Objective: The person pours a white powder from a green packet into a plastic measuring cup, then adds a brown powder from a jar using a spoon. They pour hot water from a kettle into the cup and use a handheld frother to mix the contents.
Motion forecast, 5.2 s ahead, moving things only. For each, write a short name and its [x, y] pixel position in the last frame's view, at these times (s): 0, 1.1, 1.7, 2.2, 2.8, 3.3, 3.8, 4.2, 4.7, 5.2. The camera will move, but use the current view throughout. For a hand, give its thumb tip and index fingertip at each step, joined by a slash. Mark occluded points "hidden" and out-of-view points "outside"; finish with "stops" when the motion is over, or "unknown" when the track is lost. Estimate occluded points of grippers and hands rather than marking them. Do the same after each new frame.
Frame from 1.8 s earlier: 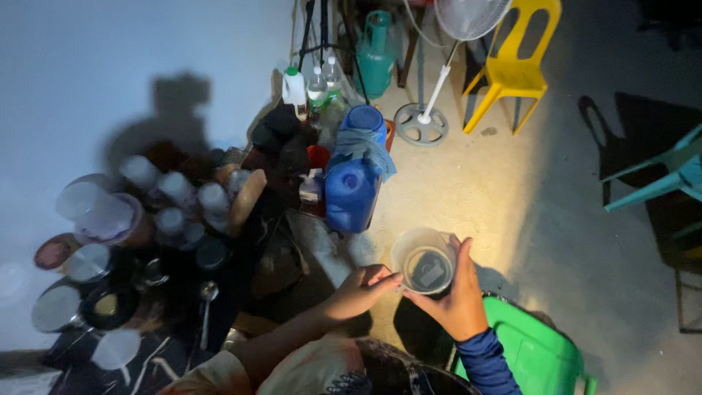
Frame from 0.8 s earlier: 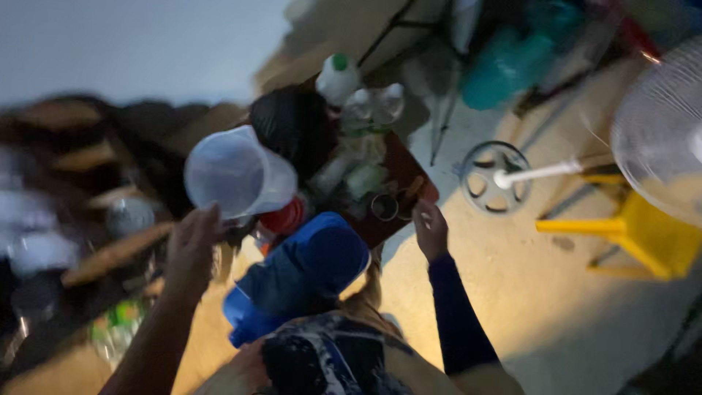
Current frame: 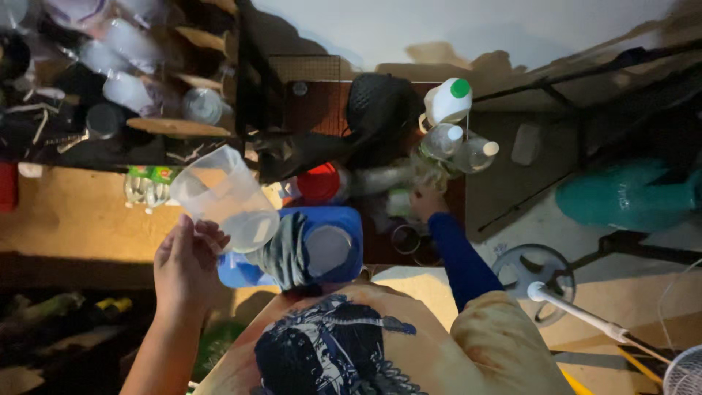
clear plastic measuring cup: [227, 200] [201, 245] [224, 215] [215, 215] [202, 238] [205, 247] [219, 220] [223, 226] [251, 214] [253, 222]
green tissue packet: [401, 202] hidden hidden [303, 212] [270, 287] [273, 290] [277, 263] [285, 267] [304, 262] [301, 271]
left hand: [181, 220]/[203, 230] [187, 278]/[210, 280] [212, 233]/[235, 235] [241, 229]/[246, 211] [275, 273]/[247, 250] [293, 293]/[270, 265] [298, 269]/[273, 257] [294, 257]/[276, 254] [314, 258]/[297, 244] [308, 266]/[291, 250]
right hand: [408, 192]/[412, 190] [364, 221]/[361, 212] [379, 218]/[361, 200] [333, 260]/[361, 189] [306, 292]/[299, 289] [289, 283]/[285, 274] [292, 266]/[290, 265] [302, 260]/[299, 257] [304, 251]/[316, 249] [325, 238]/[333, 238]

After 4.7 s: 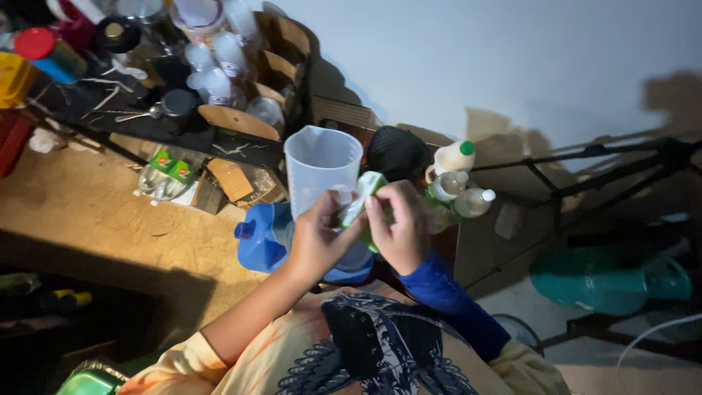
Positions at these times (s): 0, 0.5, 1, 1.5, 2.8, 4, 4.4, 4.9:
clear plastic measuring cup: [322, 172] [322, 179] [322, 175] [343, 182] [367, 177] [356, 185] [327, 169] [327, 175]
green tissue packet: [367, 205] [356, 220] [357, 222] [360, 233] [380, 228] [372, 233] [346, 210] [358, 214]
left hand: [362, 218]/[349, 205] [355, 224]/[344, 208] [350, 216]/[340, 204] [362, 222]/[348, 202] [376, 244]/[365, 211] [376, 225]/[367, 208] [338, 188]/[335, 182] [352, 204]/[343, 193]
right hand: [368, 199]/[377, 198] [370, 208]/[380, 205] [383, 207]/[381, 190] [383, 203]/[385, 196] [400, 225]/[404, 215] [384, 243]/[390, 237] [380, 278]/[385, 272] [376, 235]/[386, 222]

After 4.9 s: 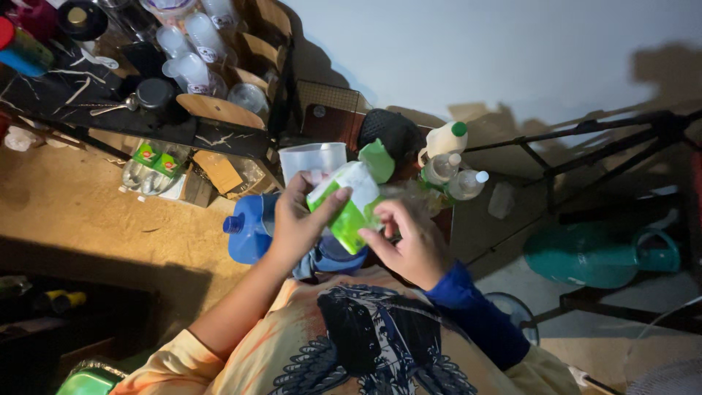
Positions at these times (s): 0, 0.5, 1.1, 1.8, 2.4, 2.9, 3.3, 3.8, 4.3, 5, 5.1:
clear plastic measuring cup: [313, 166] [302, 166] [332, 169] [343, 170] [335, 159] [356, 156] [340, 150] [364, 150] [295, 185] [234, 243] [232, 266]
green tissue packet: [348, 205] [349, 198] [361, 207] [356, 220] [359, 204] [377, 200] [372, 189] [391, 200] [412, 217] [382, 206] [382, 206]
white tissues: hidden hidden hidden [387, 209] [441, 181] [421, 225] [478, 246] [417, 298] [425, 259] [241, 251] [228, 277]
left hand: [341, 194]/[331, 183] [335, 193]/[324, 183] [363, 222]/[347, 188] [362, 227]/[355, 192] [359, 211]/[350, 177] [378, 215]/[370, 178] [371, 197]/[356, 171] [387, 212]/[378, 174] [267, 196]/[265, 212] [220, 246]/[210, 257] [218, 251]/[206, 256]
right hand: [367, 226]/[377, 213] [394, 197]/[404, 201] [380, 215]/[381, 206] [413, 202]/[410, 204] [471, 177]/[473, 169] [414, 204]/[418, 197] [528, 208]/[513, 193] [388, 238]/[387, 227] [420, 222]/[429, 220] [243, 260]/[229, 256] [218, 280]/[206, 275]

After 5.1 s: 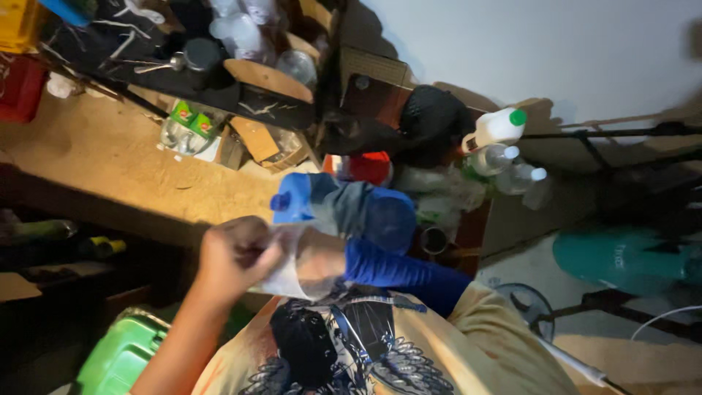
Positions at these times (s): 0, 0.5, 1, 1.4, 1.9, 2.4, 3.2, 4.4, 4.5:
clear plastic measuring cup: [291, 261] [93, 242] outside outside outside outside outside outside outside
white tissues: [283, 269] [116, 214] outside outside outside outside outside outside outside
left hand: [278, 245]/[266, 249] [128, 282]/[102, 292] outside outside outside outside outside outside outside
right hand: [273, 271]/[263, 265] [140, 254]/[133, 253] outside outside outside outside outside outside outside

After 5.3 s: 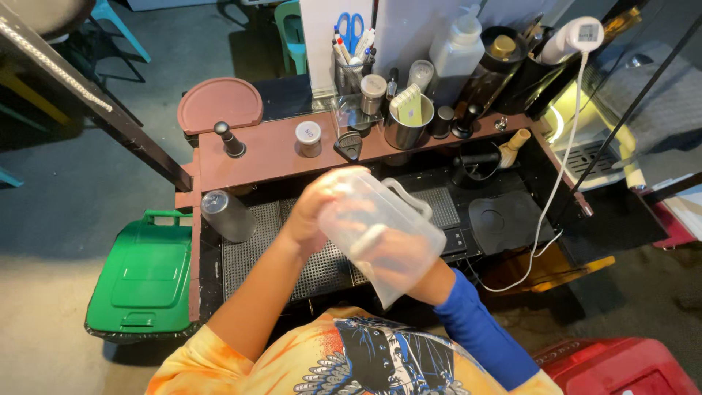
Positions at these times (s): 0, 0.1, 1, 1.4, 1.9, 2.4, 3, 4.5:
clear plastic measuring cup: [380, 235] [389, 239] [350, 188] [382, 222] [396, 193] [372, 200] [405, 224] [402, 216]
white tissues: [367, 244] [355, 228] [431, 252] [389, 234] [394, 214] [366, 212] [373, 205] [364, 194]
left hand: [338, 193]/[363, 173] [347, 195]/[373, 178] [295, 164]/[313, 144] [333, 208]/[349, 164] [351, 204]/[354, 183] [339, 177]/[377, 183] [377, 206]/[398, 193] [375, 195]/[373, 177]
right hand: [370, 267]/[363, 258] [362, 256]/[351, 245] [439, 270]/[430, 259] [439, 283]/[402, 250] [387, 237]/[396, 230] [374, 249]/[360, 232] [376, 225]/[376, 208] [366, 202]/[361, 194]

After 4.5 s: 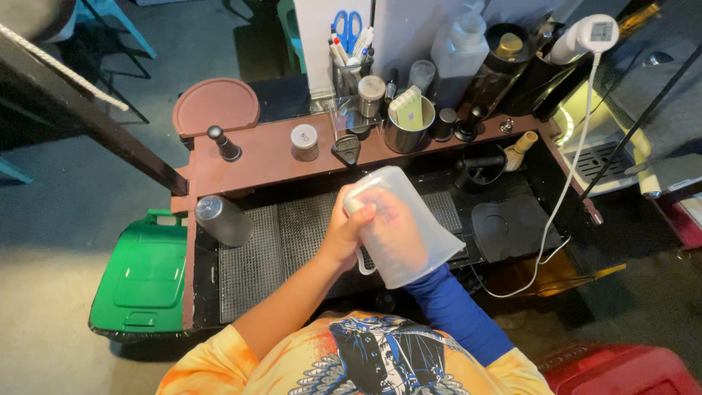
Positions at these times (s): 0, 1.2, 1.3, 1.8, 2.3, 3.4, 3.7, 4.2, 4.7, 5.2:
clear plastic measuring cup: [399, 226] [394, 232] [393, 230] [389, 235] [416, 239] [363, 201] [392, 251] [394, 236] [349, 202] [349, 201]
white tissues: [360, 202] [371, 205] [380, 216] [360, 219] [395, 196] [350, 219] [365, 227] [371, 197] [336, 195] [342, 209]
left hand: [371, 204]/[370, 183] [374, 227]/[361, 182] [370, 218]/[366, 179] [338, 208]/[389, 193] [366, 228]/[365, 191] [309, 185]/[348, 167] [346, 215]/[386, 219] [385, 258]/[359, 184] [311, 181]/[337, 170] [314, 188]/[308, 160]
right hand: [361, 211]/[356, 202] [368, 230]/[361, 219] [372, 240]/[363, 228] [369, 236]/[362, 226] [379, 231]/[377, 212] [365, 266]/[355, 256] [368, 237]/[355, 223] [359, 226]/[357, 209] [354, 247]/[343, 226] [352, 245]/[342, 233]

